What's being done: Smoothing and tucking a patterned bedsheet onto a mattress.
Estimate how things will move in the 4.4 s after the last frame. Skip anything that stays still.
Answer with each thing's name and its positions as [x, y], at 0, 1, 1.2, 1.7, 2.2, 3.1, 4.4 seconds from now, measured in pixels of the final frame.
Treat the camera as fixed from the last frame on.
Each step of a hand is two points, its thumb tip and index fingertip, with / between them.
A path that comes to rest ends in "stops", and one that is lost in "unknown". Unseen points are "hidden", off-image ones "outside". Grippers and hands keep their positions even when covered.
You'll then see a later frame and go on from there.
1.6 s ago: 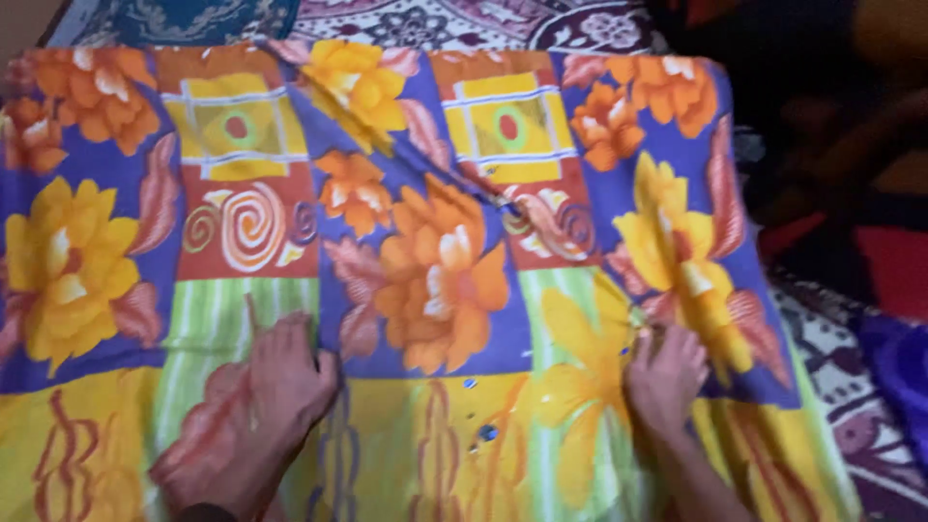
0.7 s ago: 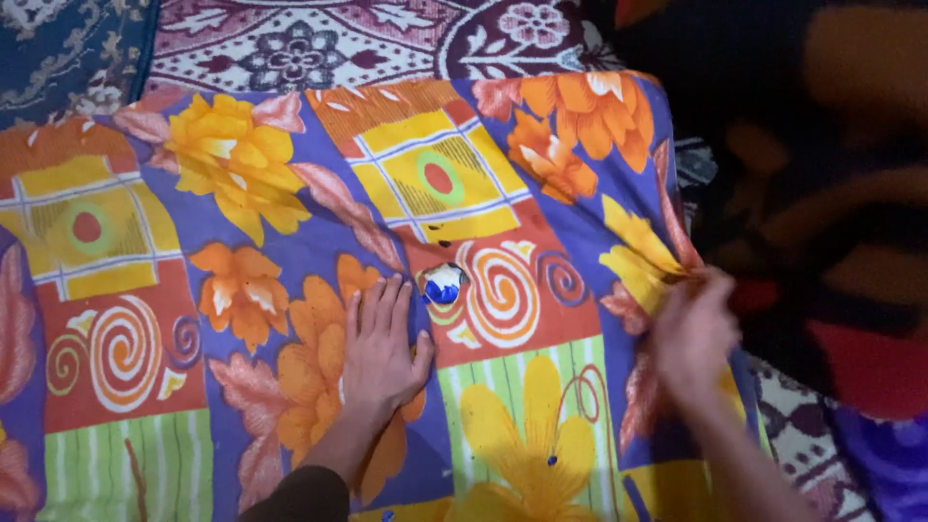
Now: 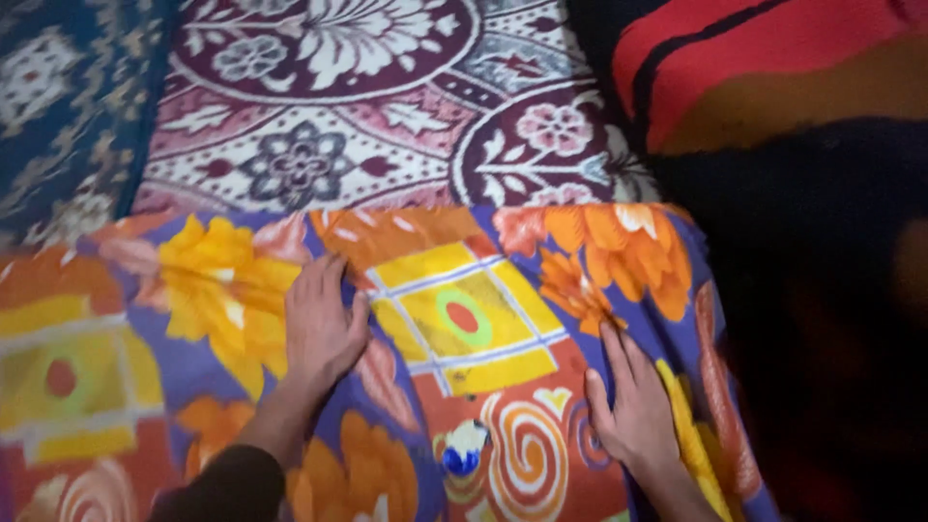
colorful floral bedsheet: [392, 384] [387, 342] [364, 341] [268, 338] [202, 339] [126, 334] [183, 327]
left hand: [360, 295]/[344, 259] [361, 300]/[337, 255] [356, 298]/[340, 255] [357, 293]/[335, 245] [143, 318]/[137, 294] [112, 306]/[94, 275] [179, 223]/[166, 276]
right hand: [591, 374]/[604, 325] [663, 213]/[679, 220] [617, 198]/[628, 202] [405, 252]/[402, 214] [369, 227]/[402, 206] [189, 245]/[214, 228] [286, 248]/[330, 247]

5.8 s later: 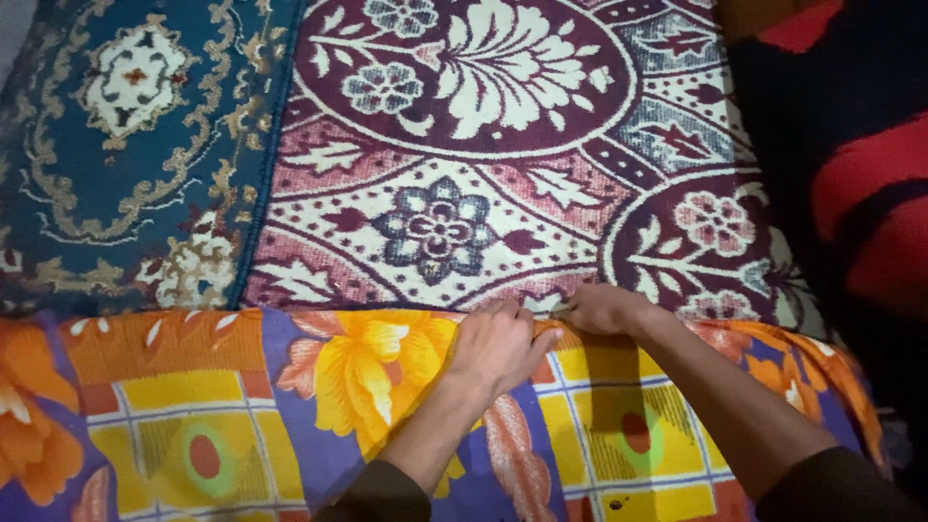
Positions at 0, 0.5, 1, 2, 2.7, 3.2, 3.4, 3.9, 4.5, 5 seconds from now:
colorful floral bedsheet: [420, 428] [489, 435] [531, 429] [684, 446] [734, 461] [756, 507] outside outside outside outside
left hand: [556, 336]/[524, 326] [567, 328]/[530, 348] [688, 348]/[680, 340] [800, 388]/[770, 350] [826, 392]/[786, 360] [832, 390]/[828, 368] [868, 486]/[891, 480] outside outside outside
right hand: [563, 324]/[568, 326] [552, 313]/[567, 346] [819, 343]/[832, 329] [809, 349]/[810, 344] [874, 381]/[816, 373] [911, 465]/[894, 458] outside outside outside outside

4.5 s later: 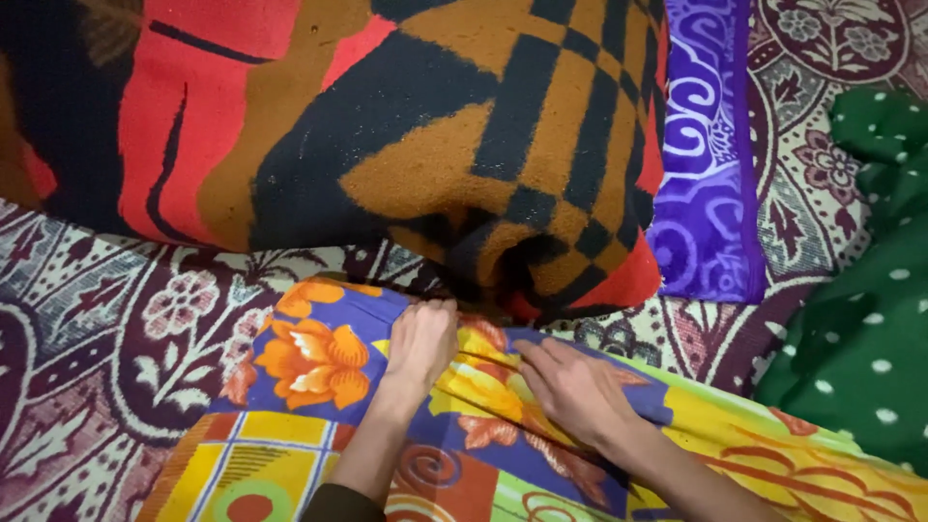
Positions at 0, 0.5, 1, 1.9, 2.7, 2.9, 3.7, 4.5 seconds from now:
colorful floral bedsheet: [493, 442] [471, 449] [463, 447] [456, 458] outside outside outside outside
green polka-dot garment: [870, 319] [870, 319] [870, 319] [870, 319] [870, 319] [870, 319] outside outside
left hand: [441, 320]/[446, 322] [472, 330]/[456, 305] [474, 344]/[452, 342] [448, 321]/[429, 324] [611, 427]/[594, 388] [638, 443]/[633, 402] [838, 163]/[797, 142] [702, 466]/[699, 454]
right hand: [520, 368]/[514, 344] [477, 366]/[508, 359] [460, 383]/[491, 386] [466, 378]/[508, 382] [711, 492]/[725, 437] [710, 487]/[721, 427] [860, 478]/[871, 442] [808, 473]/[809, 444]

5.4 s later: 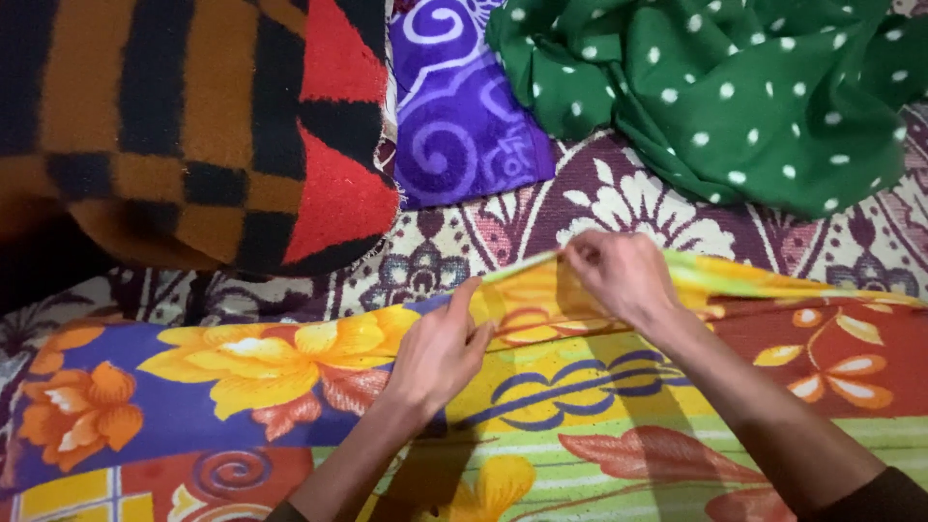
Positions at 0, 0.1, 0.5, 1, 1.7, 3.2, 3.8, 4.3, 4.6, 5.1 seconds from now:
colorful floral bedsheet: [508, 413] [508, 410] [505, 417] [524, 420] [642, 439] [802, 473] [816, 450] [843, 450] [860, 455] outside
left hand: [495, 330]/[481, 287] [497, 322]/[491, 297] [528, 346]/[491, 324] [575, 327]/[542, 324] [669, 342]/[650, 324] [711, 253]/[688, 252] [828, 351]/[731, 337] [820, 336]/[729, 330] [816, 336]/[721, 335] [803, 310]/[726, 329]
right hand: [567, 262]/[569, 258] [562, 240]/[563, 233] [545, 338]/[552, 310] [554, 382]/[582, 331] [685, 329]/[687, 308] [792, 354]/[787, 326] [782, 315]/[788, 336] [780, 313]/[804, 354] [793, 316]/[812, 350] [804, 309]/[810, 339]

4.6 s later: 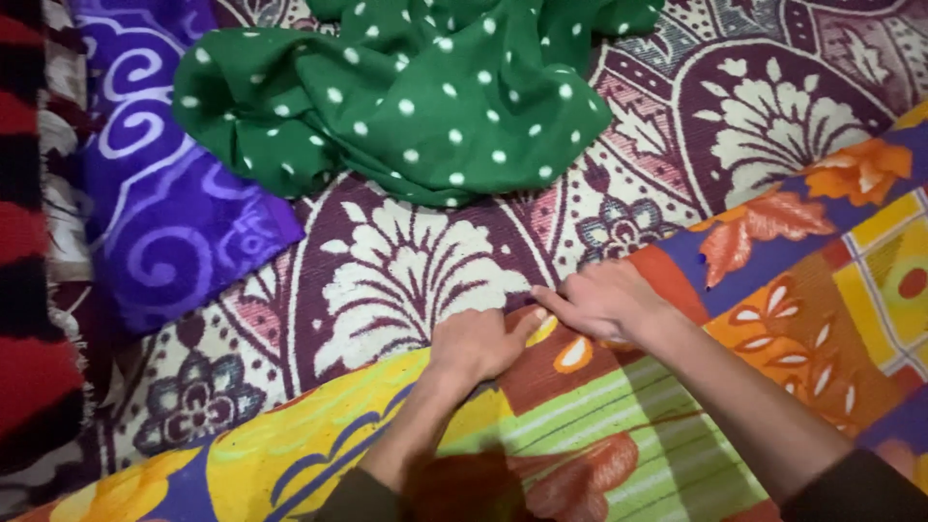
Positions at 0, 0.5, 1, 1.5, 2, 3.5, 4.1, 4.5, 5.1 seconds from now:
colorful floral bedsheet: [624, 406] [685, 385] outside outside outside outside outside outside outside
left hand: [544, 314]/[496, 334] [534, 291]/[505, 324] [772, 234]/[701, 246] [811, 202]/[797, 182] [894, 236]/outside outside outside outside outside
right hand: [537, 296]/[579, 314] [539, 288]/[573, 304] [889, 254]/[909, 243] [902, 265]/outside outside outside outside outside outside

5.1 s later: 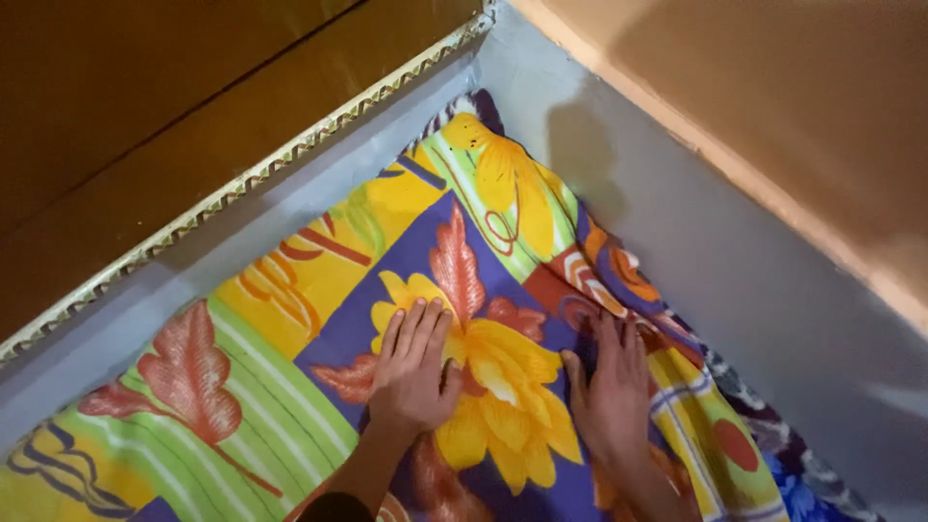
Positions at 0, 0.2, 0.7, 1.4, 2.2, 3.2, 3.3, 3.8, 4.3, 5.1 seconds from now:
colorful floral bedsheet: [420, 370] [429, 372] [466, 336] [514, 369] [510, 392] [519, 359] [533, 372] outside outside outside
left hand: [452, 363]/[447, 310] [452, 361]/[453, 312] [473, 320]/[481, 294] [515, 264]/[532, 213] [553, 258]/[512, 240] [549, 259]/[555, 223] [554, 258]/[558, 229] outside/[797, 496] outside outside/[779, 508]
right hand: [569, 354]/[603, 315] [571, 352]/[607, 313] [580, 350]/[616, 313] [577, 341]/[604, 350] [574, 315]/[609, 295] [577, 277]/[599, 289] [586, 280]/[595, 288] outside outside outside

